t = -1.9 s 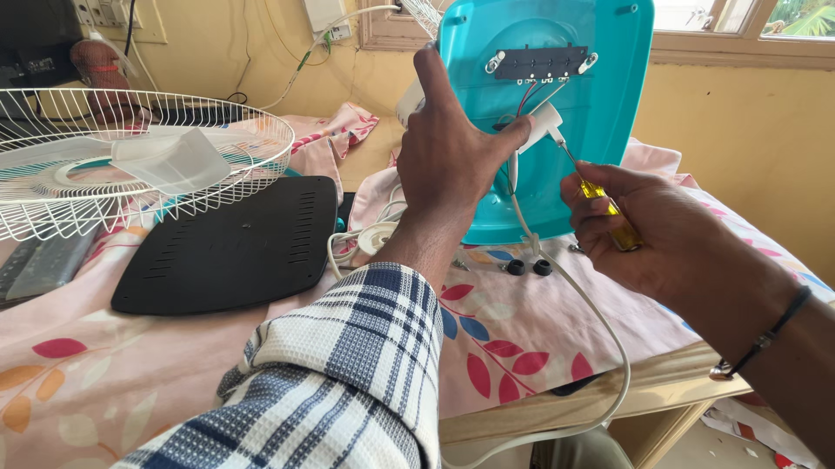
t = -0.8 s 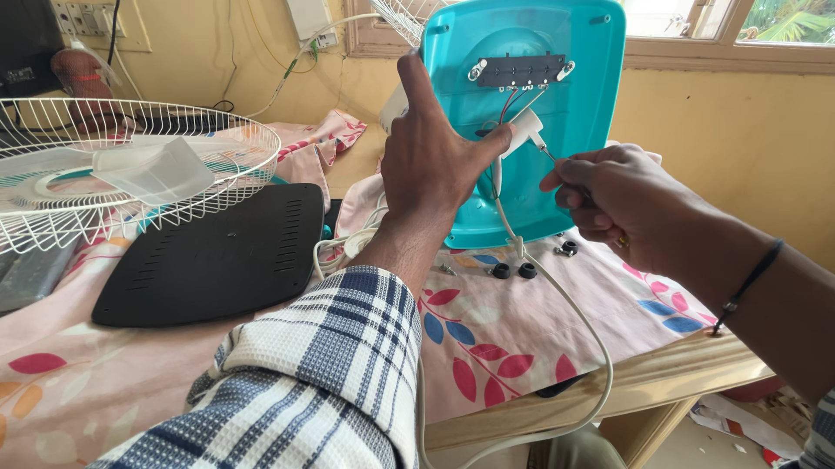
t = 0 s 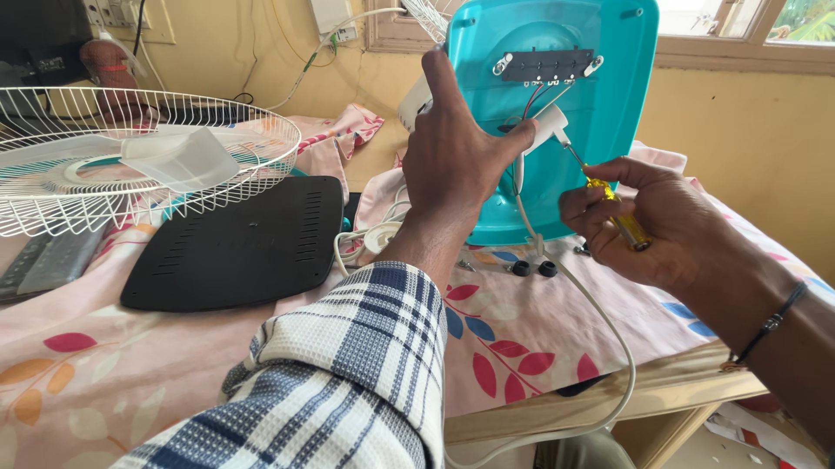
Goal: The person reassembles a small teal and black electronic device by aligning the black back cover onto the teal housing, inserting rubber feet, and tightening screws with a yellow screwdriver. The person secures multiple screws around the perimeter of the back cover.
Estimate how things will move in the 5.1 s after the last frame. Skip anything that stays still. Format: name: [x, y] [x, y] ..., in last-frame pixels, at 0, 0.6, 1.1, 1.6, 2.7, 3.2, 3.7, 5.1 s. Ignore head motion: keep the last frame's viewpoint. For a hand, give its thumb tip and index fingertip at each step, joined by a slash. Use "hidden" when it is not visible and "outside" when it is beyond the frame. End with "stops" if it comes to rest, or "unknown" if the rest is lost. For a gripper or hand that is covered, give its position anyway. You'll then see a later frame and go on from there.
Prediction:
yellow screwdriver: [613, 206] [608, 208] [618, 192] [607, 184] [590, 181] [594, 183] [604, 180] [613, 203]
right hand: [592, 164]/[588, 186] [588, 189]/[592, 192] [600, 186]/[608, 185] [600, 183]/[600, 182] [599, 171]/[571, 163] [609, 174]/[574, 170] [593, 173]/[593, 187] [599, 175]/[590, 186]

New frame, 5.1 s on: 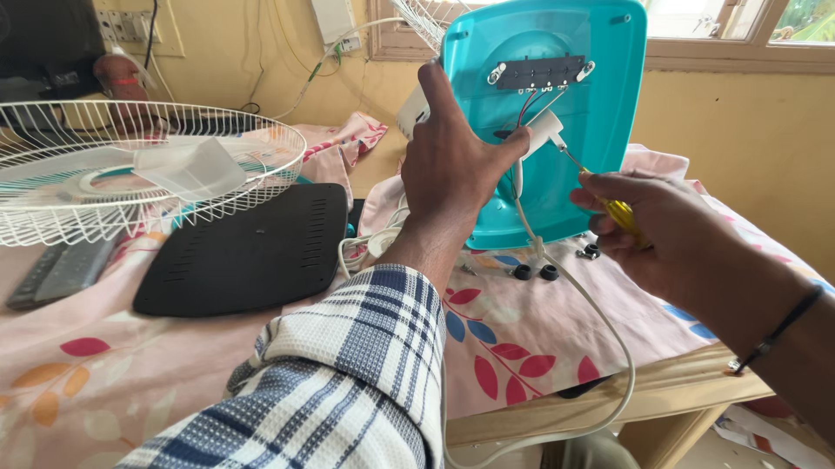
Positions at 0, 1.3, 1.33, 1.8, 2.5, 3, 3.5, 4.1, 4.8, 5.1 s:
yellow screwdriver: [611, 205] [612, 208] [615, 208] [607, 216] [603, 230] [603, 229] [630, 225] [605, 232] [603, 254] [603, 254]
left hand: [528, 133]/[445, 68] [523, 135]/[440, 73] [524, 134]/[441, 69] [545, 130]/[442, 55] [518, 149]/[435, 48] [508, 164]/[422, 85] [487, 198]/[427, 163] [453, 205]/[426, 177] [416, 202]/[413, 180] [383, 192]/[381, 173]
right hand: [596, 177]/[588, 188] [599, 180]/[570, 187] [601, 181]/[572, 185] [593, 207]/[581, 195] [588, 217]/[579, 216] [592, 213]/[582, 219] [626, 194]/[619, 192] [603, 218]/[612, 221] [606, 210]/[614, 217] [537, 191]/[536, 211]

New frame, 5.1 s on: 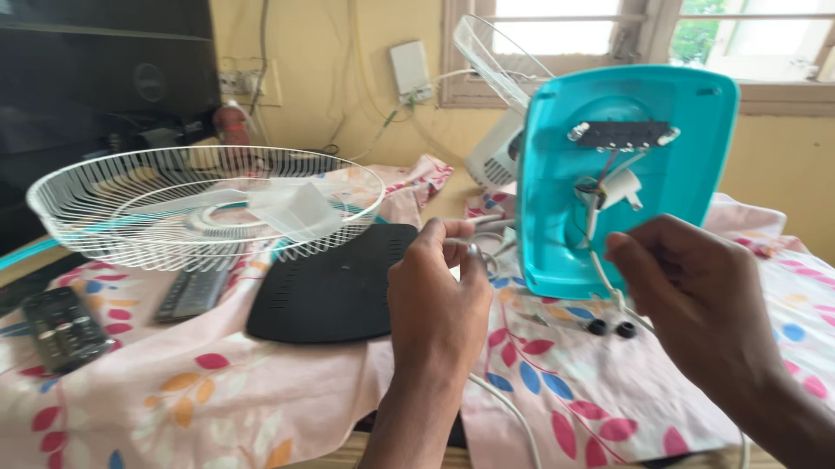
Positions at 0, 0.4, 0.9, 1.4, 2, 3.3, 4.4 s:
black vented back cover: [333, 285] [333, 285] [333, 285] [368, 286] [414, 296] [524, 235] [626, 214]
left hand: [473, 242]/[469, 224] [334, 282]/[319, 280] [292, 292]/[264, 291] [309, 289]/[313, 286] [341, 313]/[355, 306] [433, 288]/[431, 263] [538, 230]/[530, 218]
right hand: [618, 246]/[615, 264] [422, 272]/[419, 273] [420, 293]/[427, 291] [443, 285]/[445, 279] [488, 264]/[512, 240] [619, 292]/[632, 289] [699, 242]/[672, 228]

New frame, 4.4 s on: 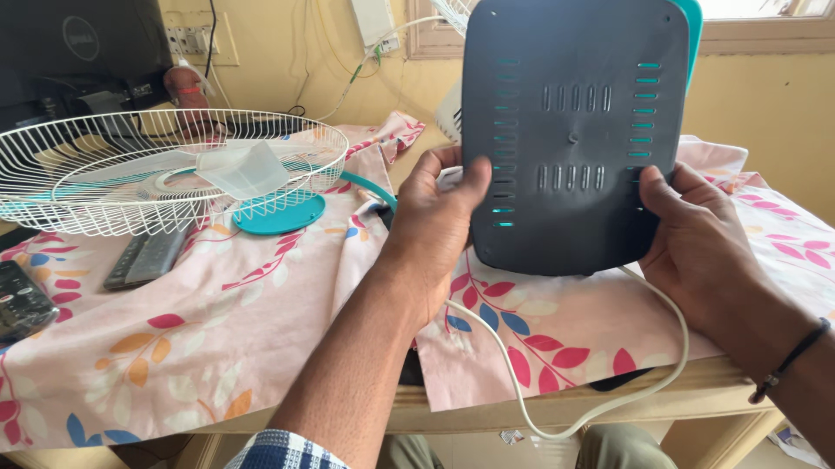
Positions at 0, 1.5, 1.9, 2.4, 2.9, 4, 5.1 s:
black vented back cover: [574, 137] [629, 62] [615, 57] [613, 57] [613, 63] [599, 85] [581, 116]
teal fan base housing: [690, 46] [509, 93] [487, 94] [484, 90] [487, 99] [476, 92] [475, 96]
white power cord: [665, 378] [665, 378] [665, 378] [653, 312] [631, 314] [650, 337] [650, 337]
left hand: [488, 163]/[483, 153] [484, 95]/[496, 125] [552, 207]/[534, 213] [574, 204]/[570, 202] [562, 195]/[555, 204] [477, 109]/[447, 105] [521, 154]/[467, 101]
right hand: [653, 168]/[627, 157] [689, 118]/[638, 116] [689, 96]/[648, 97] [690, 99]/[641, 104] [694, 97]/[646, 101] [689, 98]/[649, 96] [632, 152]/[646, 115]

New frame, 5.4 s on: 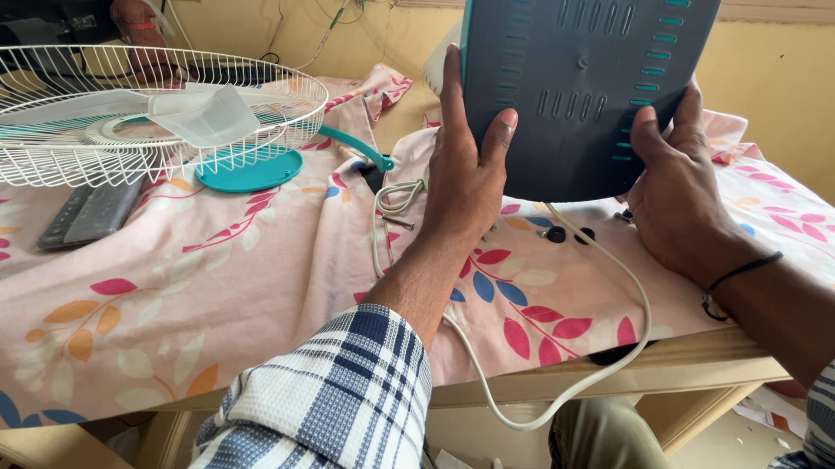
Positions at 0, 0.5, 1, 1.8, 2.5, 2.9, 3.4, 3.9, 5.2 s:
black vented back cover: [582, 73] [582, 75] [571, 73] [575, 69] [573, 79] [571, 89] [562, 83] [566, 71] [564, 81]
teal fan base housing: [466, 46] [466, 49] hidden hidden [459, 68] [462, 81] hidden hidden hidden
left hand: [511, 111]/[450, 51] [507, 112]/[424, 59] [498, 109]/[454, 80] [504, 97]/[475, 100] [544, 118]/[528, 96] [542, 121]/[524, 103] [531, 121]/[512, 100] [532, 117]/[513, 95] [531, 124]/[506, 100]
right hand: [642, 112]/[651, 66] [639, 117]/[652, 72] [635, 108]/[607, 98] [630, 111]/[605, 107] [628, 114]/[622, 103] [616, 125]/[617, 118] [597, 156]/[638, 121] [588, 162]/[580, 155] [593, 193]/[580, 184]

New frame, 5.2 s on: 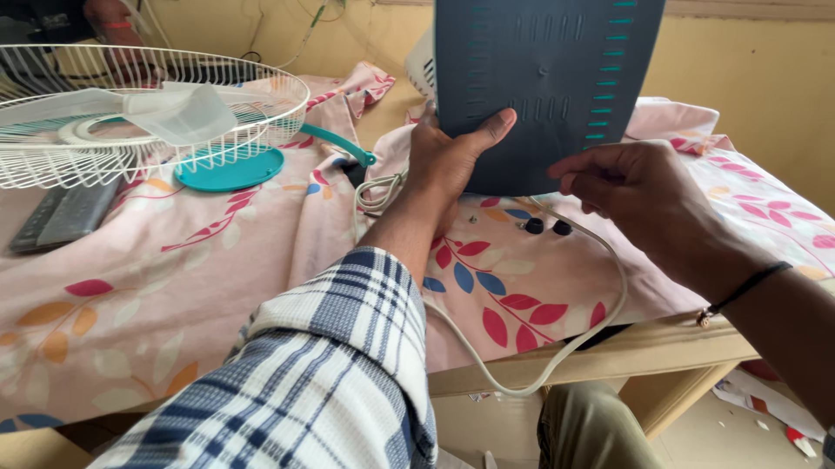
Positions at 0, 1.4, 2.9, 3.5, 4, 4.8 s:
right hand: [573, 185]/[561, 177] [617, 202]/[613, 188] [608, 154]/[608, 174] [543, 207]/[534, 200] [533, 226]/[520, 216] [530, 234]/[513, 217]

